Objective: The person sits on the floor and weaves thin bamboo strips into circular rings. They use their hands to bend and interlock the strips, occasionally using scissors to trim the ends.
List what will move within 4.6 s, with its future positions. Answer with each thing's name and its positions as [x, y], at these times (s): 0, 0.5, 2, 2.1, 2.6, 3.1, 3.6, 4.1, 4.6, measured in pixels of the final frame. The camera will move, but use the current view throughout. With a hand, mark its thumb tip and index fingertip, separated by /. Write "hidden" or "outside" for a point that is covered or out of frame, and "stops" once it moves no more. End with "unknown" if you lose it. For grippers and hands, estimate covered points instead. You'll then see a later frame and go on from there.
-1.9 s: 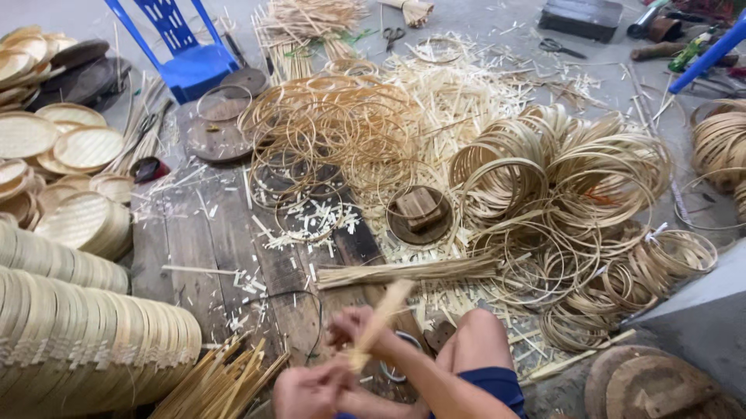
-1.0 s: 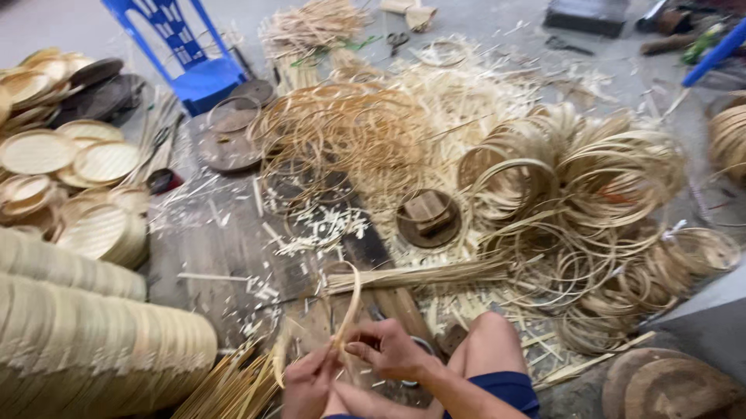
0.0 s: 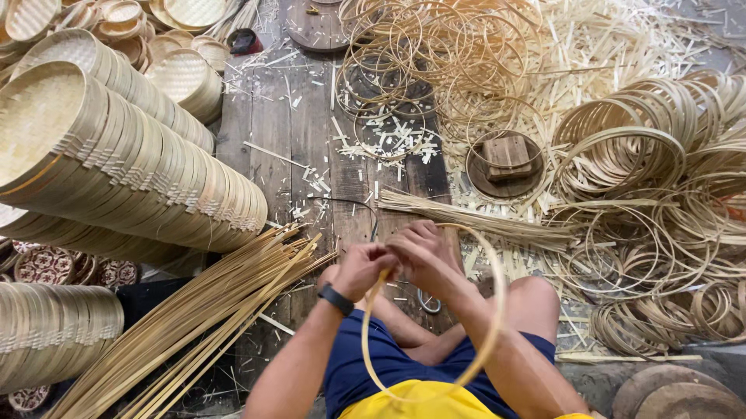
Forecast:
bamboo ring: [434, 312] [382, 291] [372, 268] [374, 260] [345, 248] [319, 238] [369, 240] [339, 262] [394, 303]
metal scissors: [429, 299] [429, 299] [429, 299] [429, 299] [430, 263] [442, 294] [403, 295] [408, 286] [391, 276]
thin bamboo binding strip: hidden [382, 270] [387, 337] [395, 342] [431, 305] [398, 238] [405, 218] [400, 230] [400, 230]
left hand: [392, 254]/[396, 256] [393, 241]/[400, 241] [345, 244]/[344, 237] [349, 243]/[347, 236] [333, 242]/[330, 245] [307, 233]/[315, 235] [356, 246]/[360, 242] [317, 252]/[322, 251] [343, 263]/[348, 273]
right hand: [399, 251]/[393, 247] [411, 231]/[412, 229] [363, 293]/[382, 301] [373, 294]/[389, 302] [428, 287]/[441, 273] [428, 314]/[435, 318] [398, 314]/[416, 307] [406, 306]/[423, 303] [464, 234]/[462, 232]

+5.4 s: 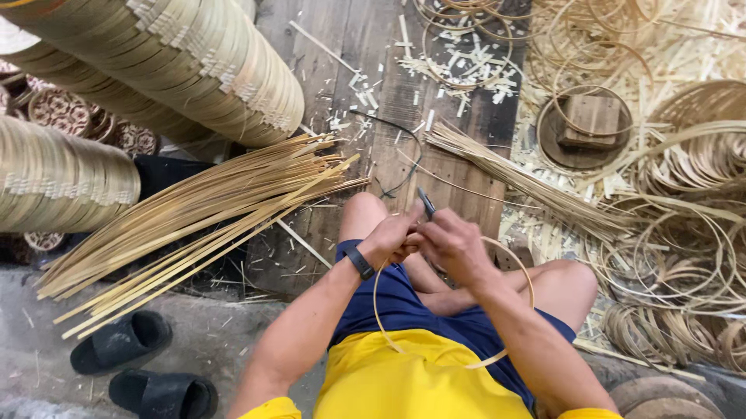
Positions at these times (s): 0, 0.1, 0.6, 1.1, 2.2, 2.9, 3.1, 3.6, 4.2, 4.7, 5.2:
bamboo ring: [455, 300] [454, 295] [554, 208] [595, 132] stops
flat bamboo strip for a ring: hidden hidden hidden [264, 216] [361, 238] [342, 244] [336, 238] [338, 227] [318, 156] [342, 127] [385, 161]
thin bamboo binding strip: [457, 186] [457, 186] [457, 186] [457, 186] [457, 186] [457, 186] [457, 186] [457, 186] [442, 175] [347, 149] [373, 202]
left hand: [414, 203]/[413, 239] [418, 216]/[418, 242] [344, 188]/[350, 191] [290, 168]/[298, 168] [307, 190]/[314, 193] [362, 219]/[359, 228] [362, 229]/[357, 242] [309, 214]/[318, 225] [260, 162]/[271, 163] [333, 165]/[343, 164] [362, 202]/[373, 205]
right hand: [421, 234]/[426, 226] [431, 228]/[437, 221] [537, 183]/[536, 185] [454, 229]/[452, 232] [429, 190]/[419, 180] [376, 224]/[372, 212] [369, 230]/[364, 218] [368, 200]/[378, 199] [393, 154]/[398, 150] [362, 162]/[363, 160] [392, 206]/[394, 206]

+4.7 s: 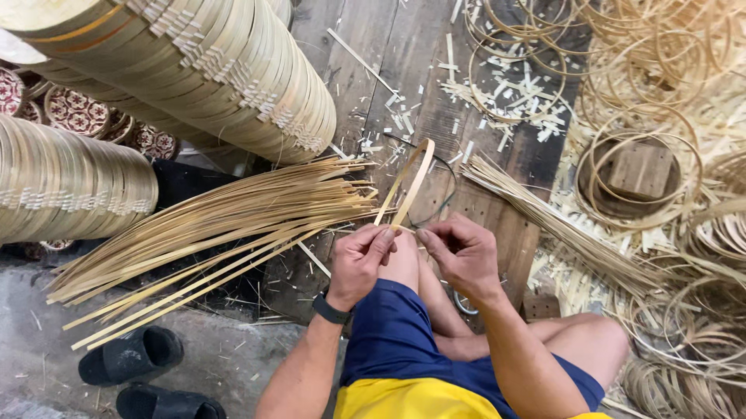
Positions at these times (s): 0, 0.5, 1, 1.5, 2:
flat bamboo strip for a ring: [403, 192] [448, 237] [478, 276] [520, 298] [480, 274]
thin bamboo binding strip: [414, 230] [432, 274] [471, 300] [471, 372] [471, 281]
left hand: [390, 234]/[400, 232] [419, 280]/[429, 281] [467, 306]/[471, 303] [478, 305]/[482, 312] [474, 307]/[481, 305]
right hand: [423, 235]/[424, 233] [451, 286]/[453, 285] [504, 302]/[509, 292] [525, 336]/[519, 341] [490, 293]/[486, 284]

